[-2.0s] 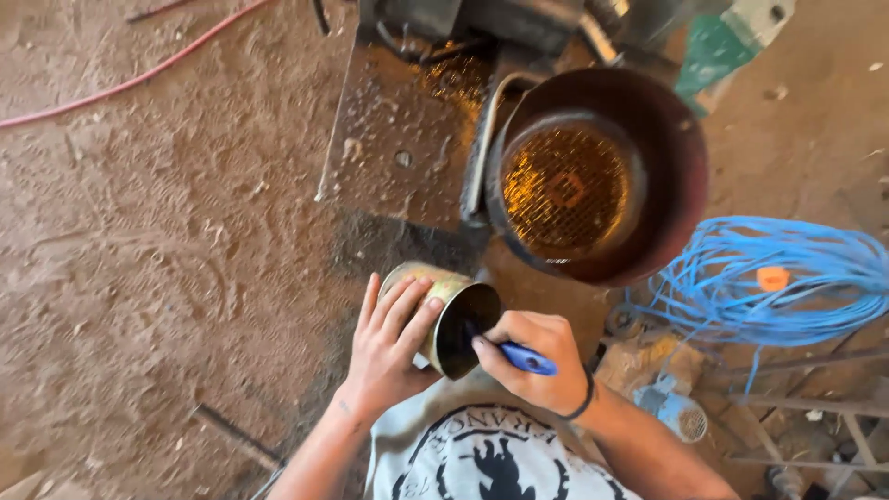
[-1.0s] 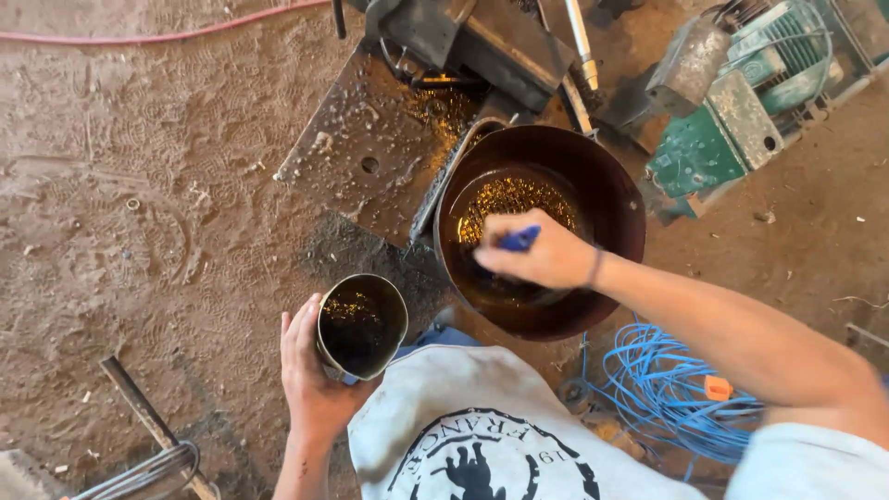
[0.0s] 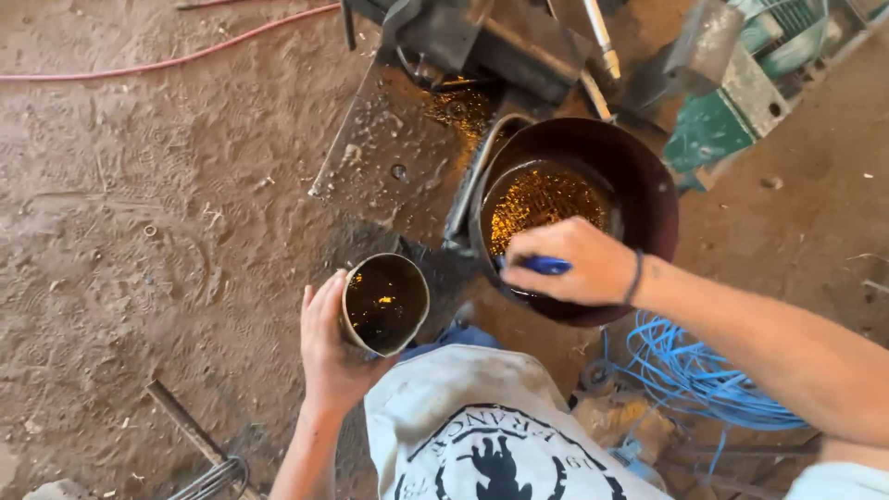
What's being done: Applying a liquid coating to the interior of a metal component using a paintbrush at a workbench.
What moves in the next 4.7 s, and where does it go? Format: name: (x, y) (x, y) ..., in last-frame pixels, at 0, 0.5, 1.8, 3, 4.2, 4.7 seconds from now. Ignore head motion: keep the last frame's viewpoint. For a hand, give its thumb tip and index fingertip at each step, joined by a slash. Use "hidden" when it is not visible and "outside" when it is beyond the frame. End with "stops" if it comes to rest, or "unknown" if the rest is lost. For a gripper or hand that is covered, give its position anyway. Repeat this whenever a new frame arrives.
open tin can: (383, 306) (380, 311) (400, 306) (419, 322) (379, 317) (396, 327)
blue-handled paintbrush: (528, 267) (532, 244) (549, 260) (600, 332) (594, 179) (570, 235)
left hand: (400, 344)/(339, 285) (399, 343)/(336, 287) (415, 340)/(361, 276) (428, 359)/(407, 296) (395, 353)/(346, 295) (414, 358)/(361, 304)
right hand: (515, 274)/(527, 270) (529, 248)/(534, 249) (540, 255)/(548, 267) (623, 369)/(623, 350) (574, 188)/(582, 191) (573, 234)/(578, 232)

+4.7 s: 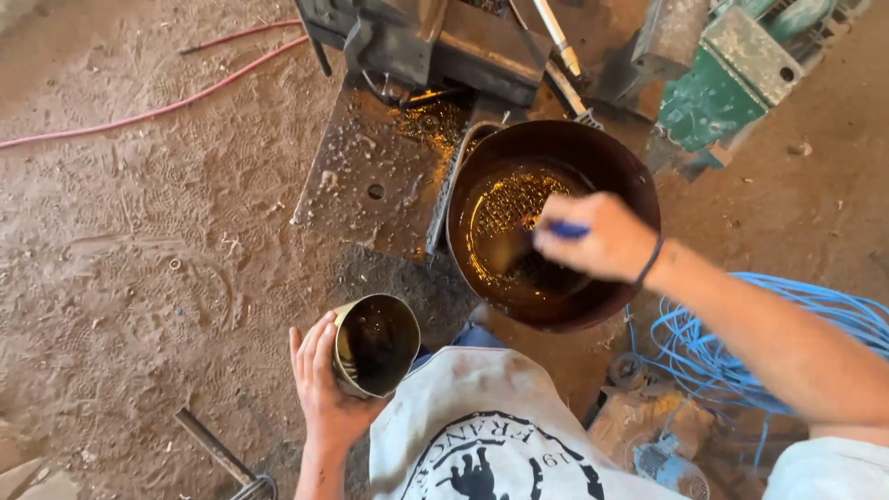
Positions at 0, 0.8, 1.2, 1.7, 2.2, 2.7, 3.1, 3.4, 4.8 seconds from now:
open tin can: (372, 346) (374, 341) (374, 341) (369, 344) (350, 346) (362, 333) (361, 335) (358, 338) (407, 361)
blue-handled paintbrush: (539, 236) (564, 272) (588, 229) (551, 196) (554, 238) (535, 260) (513, 199) (555, 183) (443, 389)
left hand: (394, 375)/(333, 328) (392, 373)/(333, 322) (391, 372)/(333, 321) (390, 375)/(323, 326) (375, 373)/(304, 330) (382, 365)/(314, 318) (383, 368)/(314, 317) (379, 367)/(309, 320) (413, 397)/(407, 338)
right hand: (540, 236)/(546, 232) (564, 265)/(571, 260) (584, 237)/(590, 232) (557, 211)/(562, 221) (548, 231)/(559, 236) (520, 264)/(533, 263) (493, 206)/(497, 201) (550, 191)/(555, 188) (433, 396)/(442, 379)

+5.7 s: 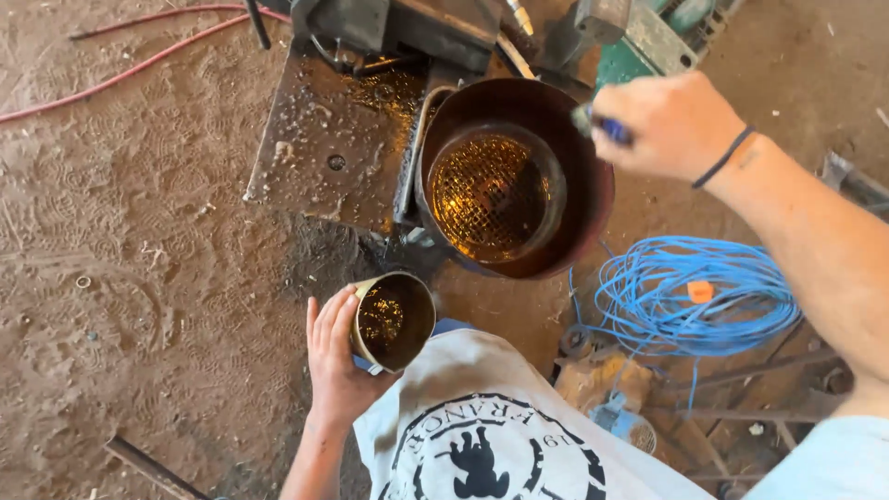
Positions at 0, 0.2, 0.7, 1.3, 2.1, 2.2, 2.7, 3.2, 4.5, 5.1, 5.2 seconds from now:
open tin can: (390, 321) (378, 324) (362, 317) (335, 321) (331, 314) (331, 308) (325, 305) (310, 309) (325, 301) (314, 309) (314, 309)
blue-handled paintbrush: (599, 124) (606, 123) (555, 128) (500, 162) (551, 136) (587, 160) (580, 212) (548, 218) (485, 145) (553, 127) (560, 174)
left hand: (405, 351)/(355, 299) (395, 354)/(340, 307) (378, 349)/(320, 298) (354, 354)/(292, 302) (354, 347)/(284, 292) (355, 343)/(285, 287) (346, 338)/(280, 282) (331, 340)/(263, 289) (350, 332)/(280, 278) (338, 340)/(265, 293) (337, 338)/(265, 290)
right hand: (605, 126)/(611, 117) (597, 132)/(609, 123) (573, 139)/(571, 151) (521, 177)/(524, 181) (546, 151)/(556, 148) (569, 160)/(583, 165) (554, 198)/(573, 211) (535, 204)/(552, 218) (472, 156)/(470, 163) (533, 139)/(557, 154) (533, 166)/(552, 179)

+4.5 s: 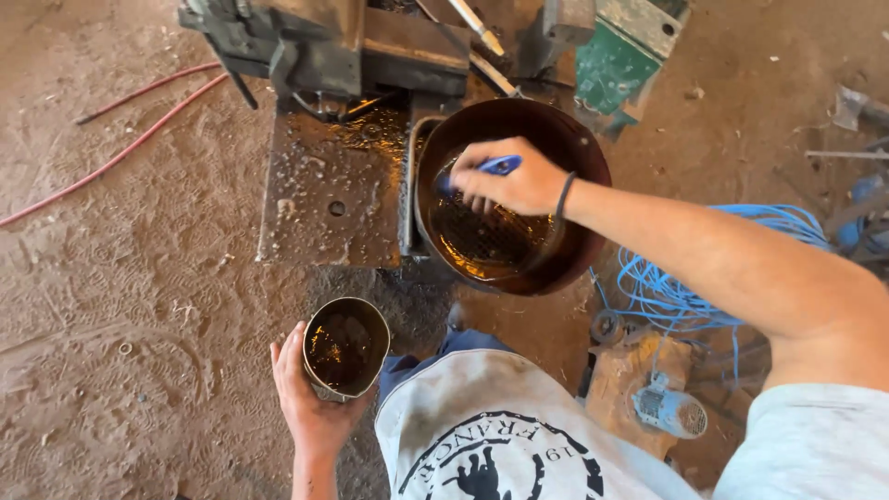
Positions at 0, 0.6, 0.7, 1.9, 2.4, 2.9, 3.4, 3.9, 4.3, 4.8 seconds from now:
open tin can: (344, 349) (334, 358) (335, 358) (343, 347) (403, 348) (436, 336) (428, 352) (400, 376) (403, 357) (396, 343)
blue-handled paintbrush: (472, 174) (538, 139) (554, 183) (547, 152) (596, 207) (485, 356) (564, 284) (476, 182) (497, 209) (480, 195)
left hand: (373, 372)/(298, 336) (363, 383)/(285, 352) (361, 381)/(286, 350) (369, 373)/(293, 341) (415, 379)/(366, 327) (460, 368)/(440, 325) (444, 382)/(398, 334) (425, 399)/(361, 371) (428, 381)/(364, 352) (413, 371)/(354, 333)
right hand: (461, 186)/(461, 192) (520, 155)/(547, 164) (525, 180)/(546, 189) (519, 165)/(535, 167) (602, 204)/(595, 215) (472, 367)/(469, 350) (576, 288)/(571, 277) (474, 189)/(477, 184) (497, 215)/(503, 214) (473, 208)/(476, 207)

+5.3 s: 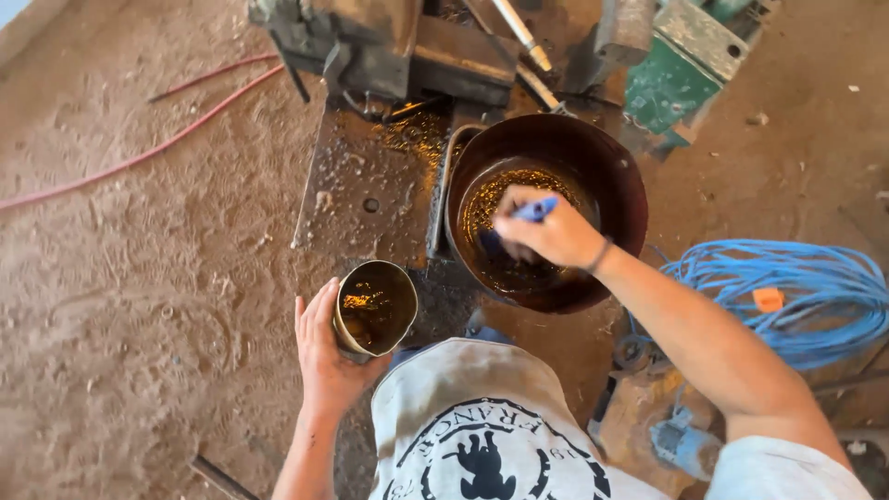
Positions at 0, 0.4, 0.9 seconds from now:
open tin can: (375, 308) (367, 294) (327, 287)
blue-handled paintbrush: (510, 225) (546, 245) (607, 191)
left hand: (391, 342)/(334, 288) (379, 329)/(328, 259) (334, 325)/(291, 256)
right hand: (502, 225)/(506, 232) (553, 242)/(564, 245) (584, 200)/(597, 206)

